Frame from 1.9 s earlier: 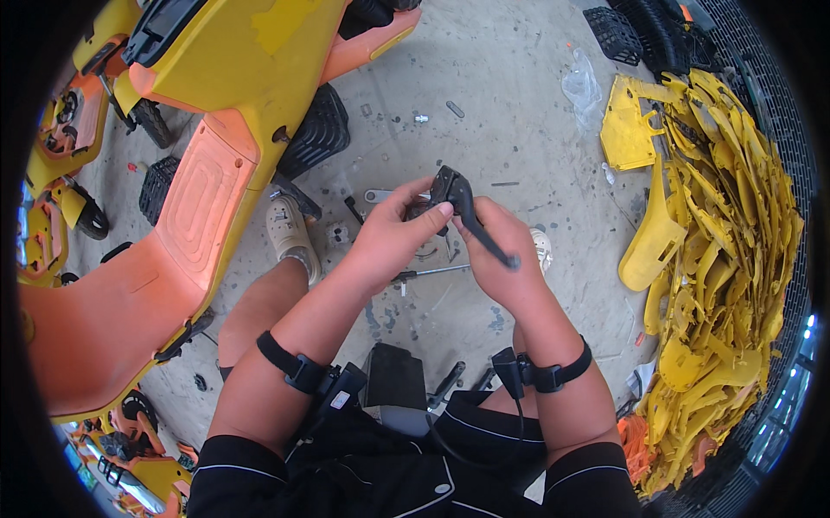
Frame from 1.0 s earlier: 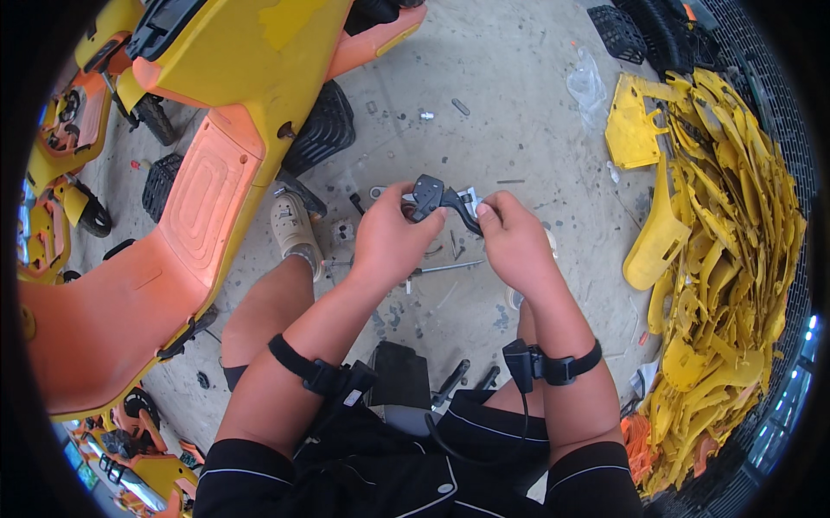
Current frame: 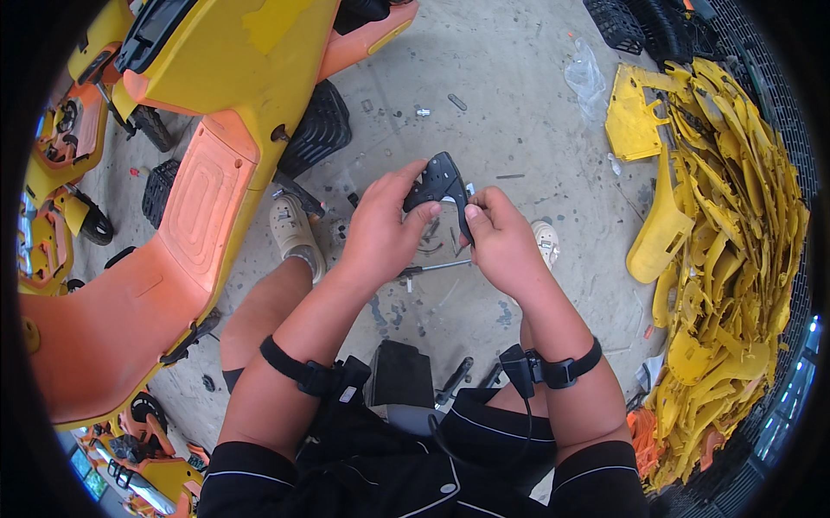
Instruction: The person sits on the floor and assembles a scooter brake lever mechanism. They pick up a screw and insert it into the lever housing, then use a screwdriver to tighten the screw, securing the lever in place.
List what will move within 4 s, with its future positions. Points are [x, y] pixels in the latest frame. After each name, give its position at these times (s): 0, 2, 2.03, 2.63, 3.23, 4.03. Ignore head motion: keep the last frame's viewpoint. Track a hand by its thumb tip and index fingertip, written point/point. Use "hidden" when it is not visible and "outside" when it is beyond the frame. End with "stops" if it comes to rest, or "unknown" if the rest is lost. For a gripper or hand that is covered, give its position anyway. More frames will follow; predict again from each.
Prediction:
black brake lever with cable: [444, 184] [423, 203] [422, 203] [422, 206] [422, 203] [425, 210]
left hand: [432, 208]/[418, 164] [456, 229]/[410, 166] [455, 230]/[409, 164] [444, 240]/[418, 171] [443, 234]/[416, 170] [437, 239]/[419, 180]
right hand: [470, 206]/[469, 212] [477, 193]/[460, 208] [477, 193]/[460, 208] [477, 193]/[460, 207] [478, 188]/[461, 204] [455, 210]/[457, 198]

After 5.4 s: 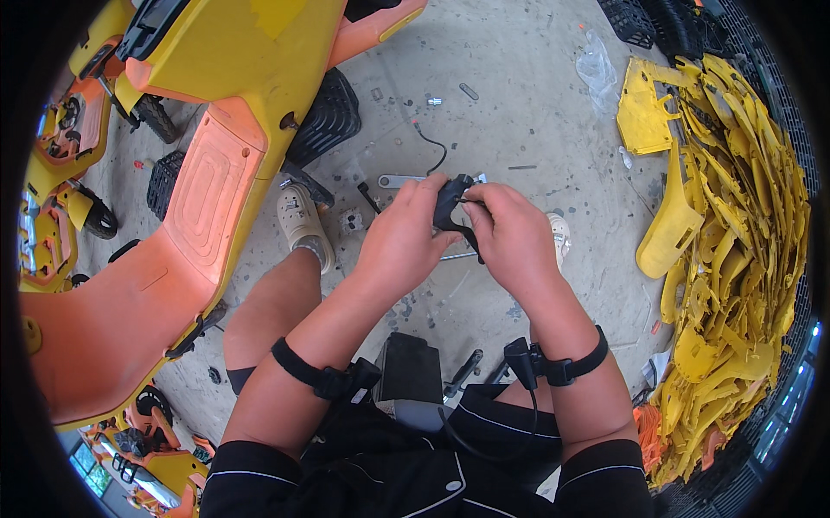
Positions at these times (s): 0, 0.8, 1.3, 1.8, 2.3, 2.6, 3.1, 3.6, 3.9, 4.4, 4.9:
black brake lever with cable: [447, 210] [452, 203] [461, 183] [459, 173] [479, 173] [481, 180] [487, 195] [475, 204] [469, 210] [473, 212] [466, 199]
left hand: [454, 237]/[441, 182] [460, 238]/[456, 185] [465, 216]/[444, 167] [466, 208]/[451, 168] [479, 221]/[470, 174] [479, 226]/[470, 175] [483, 226]/[465, 164] [464, 208]/[456, 179] [462, 225]/[460, 187] [462, 226]/[463, 194] [445, 215]/[455, 184]
right hand: [474, 208]/[476, 199] [480, 199]/[478, 196] [477, 185]/[478, 184] [471, 178]/[473, 182] [470, 174]/[474, 186] [472, 174]/[474, 184] [490, 167]/[477, 173] [480, 179]/[466, 181] [471, 189]/[453, 189] [476, 189]/[456, 188] [471, 179]/[456, 182]

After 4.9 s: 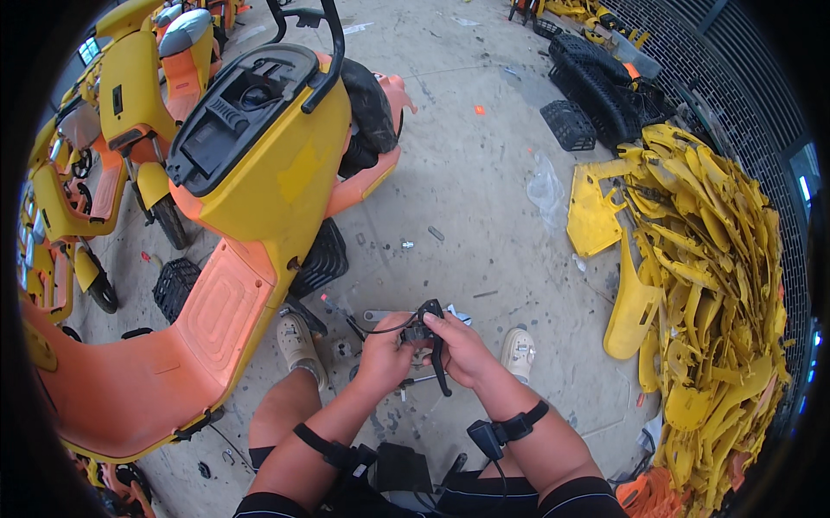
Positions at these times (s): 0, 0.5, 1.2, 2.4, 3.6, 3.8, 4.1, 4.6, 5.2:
black brake lever with cable: [428, 329] [432, 328] [438, 327] [431, 322] [428, 334] [431, 339] [434, 353] [432, 336] [432, 333]
left hand: [414, 342]/[419, 320] [417, 338]/[417, 327] [421, 337]/[416, 324] [419, 328]/[428, 335] [410, 348]/[412, 343] [413, 348]/[421, 345] [420, 362]/[425, 363] [417, 346]/[418, 347] [411, 340]/[414, 332]
right hand: [430, 315]/[421, 318] [436, 310]/[427, 323] [444, 307]/[428, 326] [430, 301]/[420, 324] [432, 319]/[414, 338] [436, 318]/[420, 339] [434, 328]/[424, 352] [437, 319]/[421, 336] [438, 320]/[420, 331]

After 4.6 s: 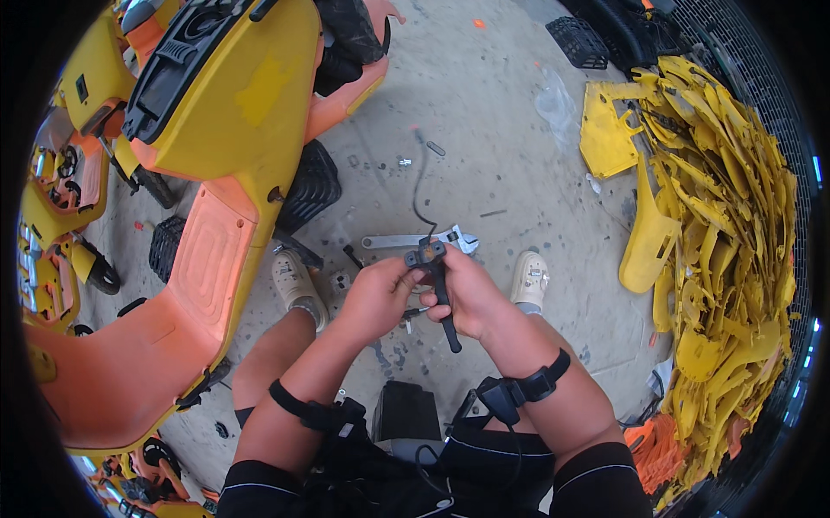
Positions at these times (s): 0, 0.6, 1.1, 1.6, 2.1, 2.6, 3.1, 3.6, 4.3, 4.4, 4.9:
black brake lever with cable: [432, 262] [431, 258] [430, 256] [427, 257] [418, 255] [415, 268] [412, 256] [414, 263] [414, 255] stops
left hand: [415, 275]/[417, 275] [407, 268]/[411, 258] [410, 272]/[419, 265] [413, 274]/[422, 275] [394, 270]/[393, 271] [405, 284]/[412, 294] [383, 277]/[397, 264] [403, 282]/[415, 285] [400, 271]/[410, 266] [402, 275]/[412, 272] [401, 268]/[405, 261]
right hand: [437, 241]/[419, 262] [438, 242]/[417, 257] [438, 242]/[419, 255] [438, 242]/[417, 257] [429, 242]/[409, 254] [424, 252]/[412, 273] [425, 247]/[406, 258] stops

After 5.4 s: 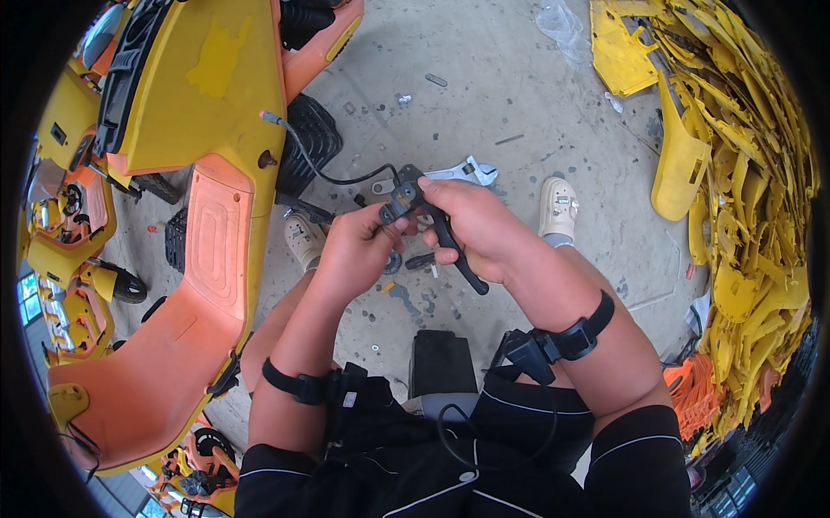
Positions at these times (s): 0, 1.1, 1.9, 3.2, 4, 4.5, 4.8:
black brake lever with cable: [414, 199] [420, 212] [424, 187] [444, 192] [429, 189] stops
left hand: [403, 221]/[411, 218] [412, 232]/[426, 232] [416, 213]/[420, 204] [418, 208]/[430, 219] [413, 210]/[419, 201] [409, 218]/[412, 204] [410, 217]/[414, 211]
right hand: [425, 181]/[413, 205] [429, 188]/[414, 207] [442, 175]/[427, 189] [451, 185]/[428, 194] [442, 179]/[423, 194] stops

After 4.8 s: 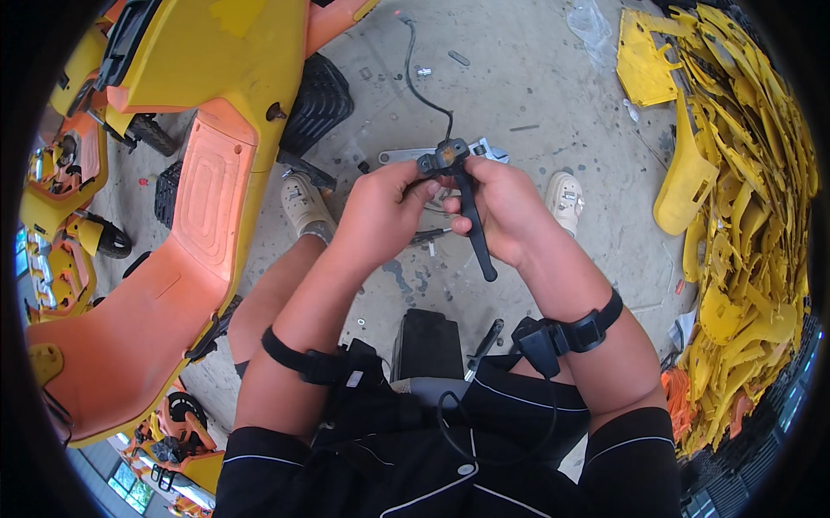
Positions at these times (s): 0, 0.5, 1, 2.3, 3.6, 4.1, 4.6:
black brake lever with cable: [453, 163] [446, 180] [448, 171] [438, 165] [443, 170] [444, 164] [443, 163]
left hand: [429, 186]/[433, 180] [429, 206]/[431, 205] [430, 190]/[439, 190] [414, 174]/[418, 160] [424, 184]/[425, 177] [420, 177]/[418, 172] [415, 171]/[415, 159]

